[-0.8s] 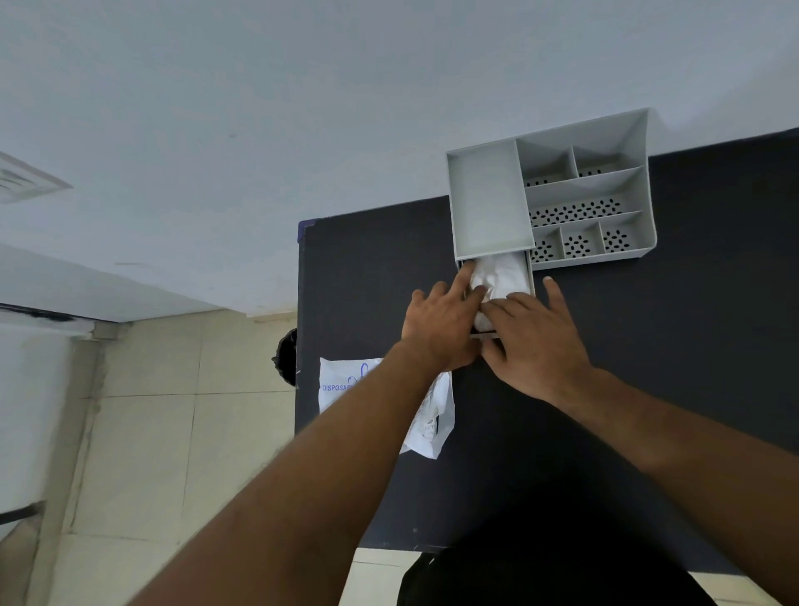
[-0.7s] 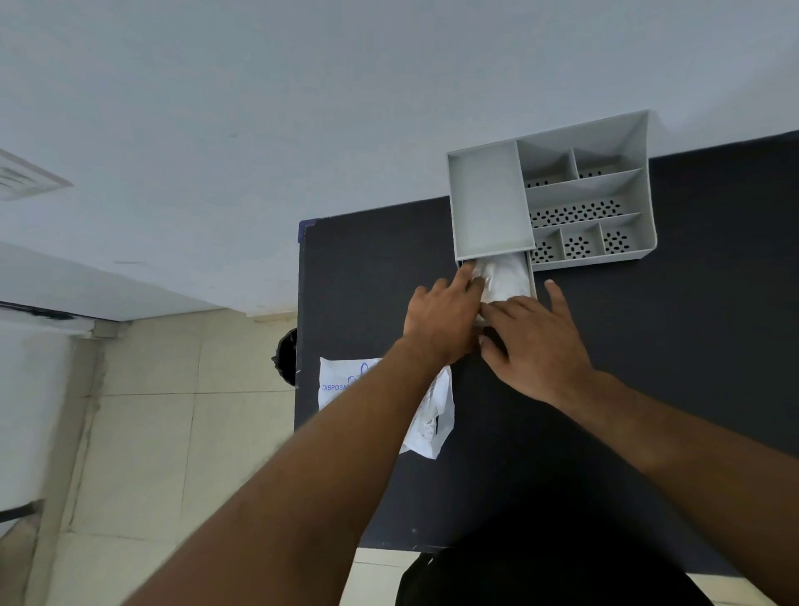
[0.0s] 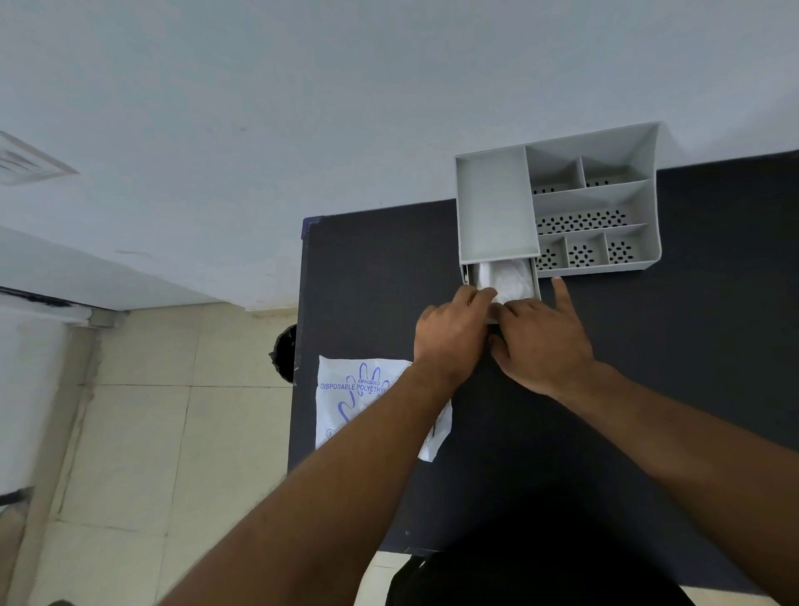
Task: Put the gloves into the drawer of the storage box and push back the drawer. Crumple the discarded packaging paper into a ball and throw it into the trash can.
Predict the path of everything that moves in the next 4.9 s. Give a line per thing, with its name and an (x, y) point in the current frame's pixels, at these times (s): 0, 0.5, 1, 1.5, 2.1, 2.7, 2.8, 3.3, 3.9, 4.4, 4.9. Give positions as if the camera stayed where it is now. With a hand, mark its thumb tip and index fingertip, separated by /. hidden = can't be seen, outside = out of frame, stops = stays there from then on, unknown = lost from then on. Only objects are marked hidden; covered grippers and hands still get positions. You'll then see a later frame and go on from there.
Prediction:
small grey plastic drawer: (503, 292) (504, 292) (501, 290) (501, 282) (499, 270) (503, 262) stops
white packaging paper with blue print: (375, 402) (375, 402) (375, 402) (375, 402) (375, 402) (375, 402) (375, 402) (395, 422) (349, 441) (351, 492) (244, 533)
left hand: (477, 330)/(486, 299) (485, 321)/(492, 277) (488, 320)/(489, 286) (476, 312)/(484, 278) (478, 275)/(480, 234) (467, 308)/(448, 259) (445, 349)/(426, 302) (402, 445)/(384, 416) (363, 444)/(362, 431) (341, 482)/(365, 470) (253, 536)/(270, 530)
right hand: (493, 335)/(498, 313) (498, 330)/(498, 313) (498, 331)/(501, 310) (514, 303)/(508, 287) (511, 276)/(511, 232) (481, 316)/(487, 263) (463, 354)/(468, 296) (399, 462)/(386, 393) (352, 458)/(332, 448) (343, 500)/(335, 465) (258, 540)/(256, 505)

